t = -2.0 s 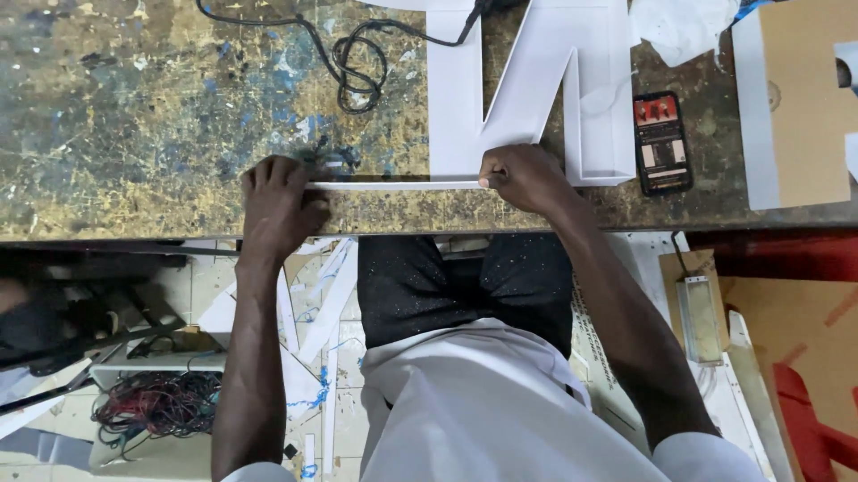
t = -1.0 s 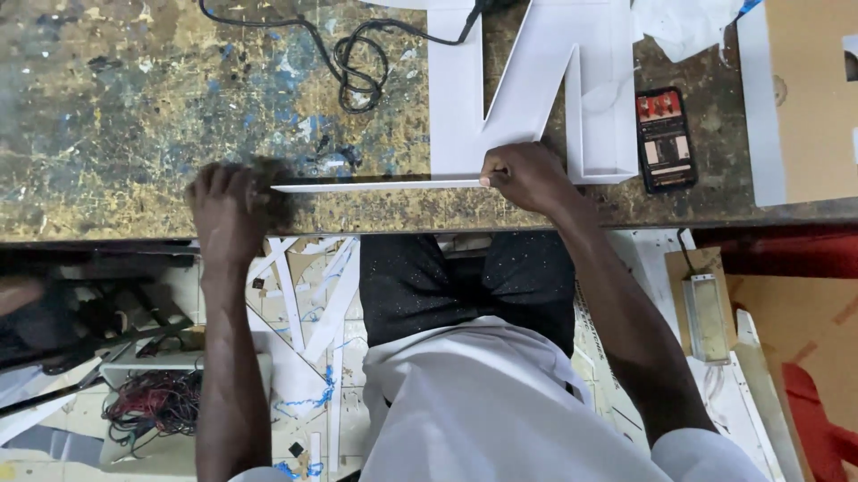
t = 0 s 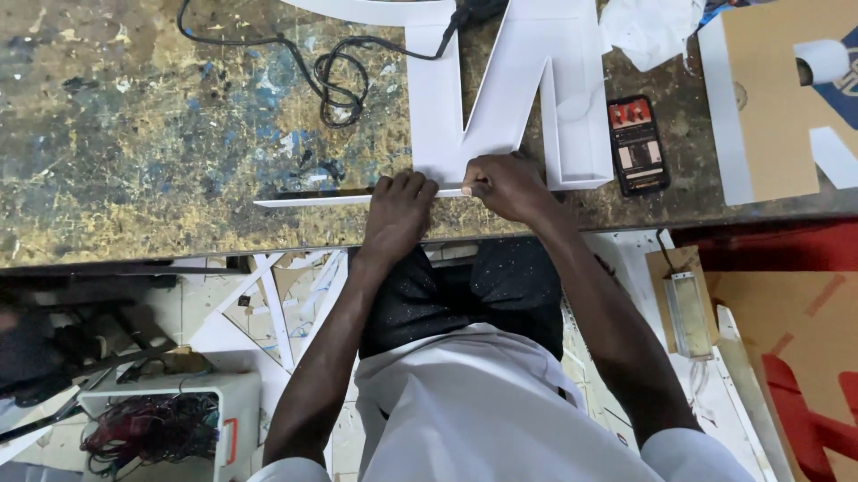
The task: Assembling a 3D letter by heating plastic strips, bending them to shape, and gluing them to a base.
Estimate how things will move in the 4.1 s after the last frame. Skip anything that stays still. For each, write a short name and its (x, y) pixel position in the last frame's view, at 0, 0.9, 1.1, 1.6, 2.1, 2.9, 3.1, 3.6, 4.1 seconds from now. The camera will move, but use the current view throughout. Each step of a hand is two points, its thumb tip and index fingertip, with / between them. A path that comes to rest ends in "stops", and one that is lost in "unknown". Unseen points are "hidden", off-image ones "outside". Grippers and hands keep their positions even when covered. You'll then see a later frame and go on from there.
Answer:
left hand: (426, 208)/(432, 192) (432, 205)/(432, 194) (436, 202)/(429, 194) (428, 205)/(435, 191) (414, 210)/(420, 193) (418, 203)/(418, 193) (424, 202)/(419, 191) (466, 92)/(450, 66) (475, 15)/(449, 28)
right hand: (468, 189)/(465, 183) (546, 193)/(540, 175) (506, 198)/(503, 176) (480, 193)/(482, 170) (483, 191)/(483, 170) (494, 193)/(489, 171) (521, 174)/(521, 178) (508, 140)/(525, 148) (512, 149)/(526, 151)

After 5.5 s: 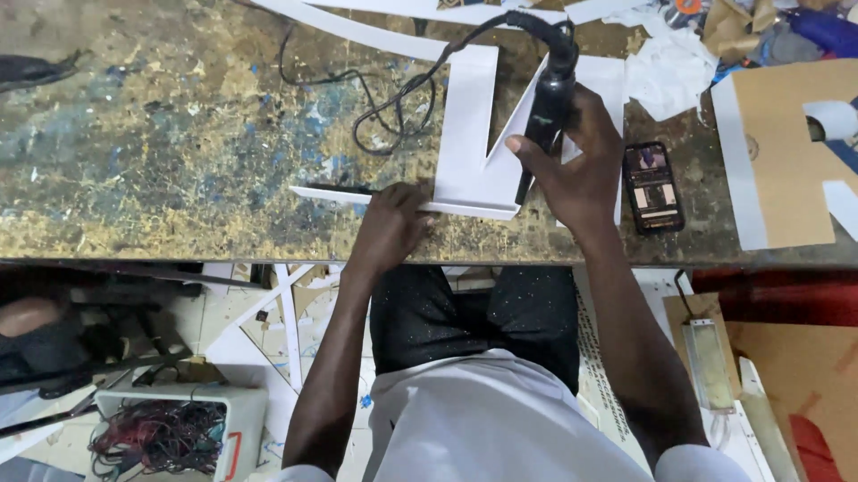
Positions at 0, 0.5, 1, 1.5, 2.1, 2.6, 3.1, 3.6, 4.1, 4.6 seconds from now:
white plastic 3D letter N with side strips: (516, 134) (548, 132) stops
black corded hair straightener: (546, 120) (433, 170) (469, 141) (420, 146) (430, 159) (397, 164) (315, 165) (329, 178) (339, 157) (339, 157)
left hand: (424, 223)/(428, 197) (457, 226)/(457, 200) (374, 137)/(326, 93) (284, 185)/(272, 176) (327, 252)/(339, 261) (356, 205)/(348, 185) (278, 216)/(268, 198) (299, 234)/(236, 186) (279, 164)/(266, 158) (468, 218)/(467, 206)
right hand: (509, 141)/(548, 96) (427, 194)/(426, 152) (447, 156)/(452, 123) (409, 161)/(385, 136) (417, 172)/(398, 146) (404, 171)/(365, 150) (330, 168)/(297, 143) (488, 198)/(486, 185) (523, 202)/(521, 188) (539, 203)/(570, 176)

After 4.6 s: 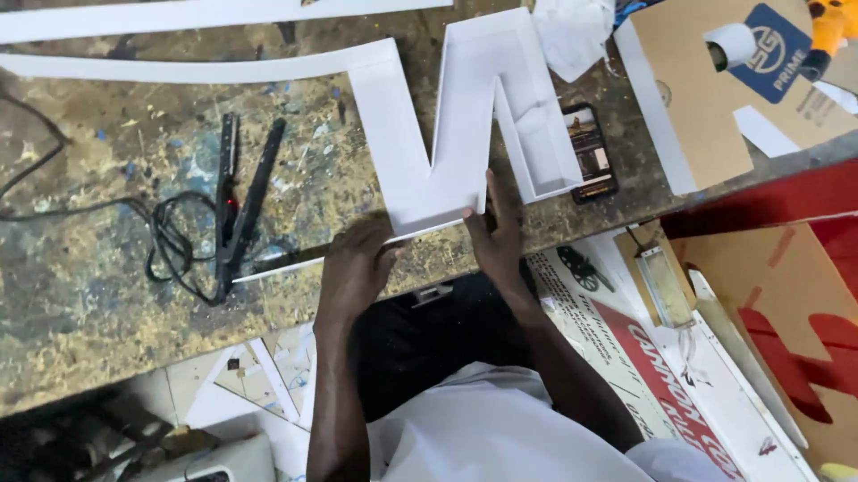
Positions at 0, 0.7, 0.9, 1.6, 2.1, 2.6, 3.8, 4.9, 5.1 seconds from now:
white plastic 3D letter N with side strips: (463, 118) (441, 118) (444, 114) (441, 114) (433, 102) (421, 111) (436, 91) (429, 104) (426, 105)
left hand: (400, 246)/(396, 231) (395, 245)/(390, 235) (394, 242)/(389, 235) (399, 239)/(391, 236) (372, 251)/(370, 236) (373, 252)/(371, 233) (403, 234)/(399, 225) (230, 199)/(202, 186) (329, 182)/(307, 143)
right hand: (471, 207)/(495, 168) (456, 203)/(476, 166) (462, 210)/(477, 170) (464, 187)/(473, 154) (466, 164)/(474, 131) (459, 161)/(476, 134) (465, 162)/(474, 133) (462, 162)/(468, 131) (462, 161)/(467, 132)

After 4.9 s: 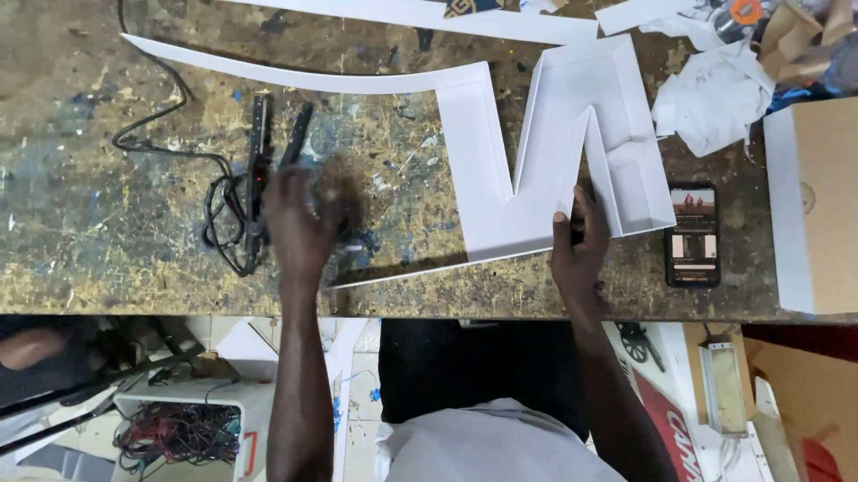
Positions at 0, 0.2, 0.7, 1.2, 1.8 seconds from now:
white plastic 3D letter N with side strips: (550, 150) (547, 150) (566, 143) (558, 168) (445, 182)
left hand: (333, 191)/(312, 173) (426, 198)/(416, 155) (475, 277)/(474, 247) (493, 300)/(497, 279) (234, 264)/(224, 251)
right hand: (564, 215)/(580, 186) (565, 214)/(579, 186) (569, 205)/(579, 186) (543, 266)/(540, 250) (243, 260)/(234, 252)

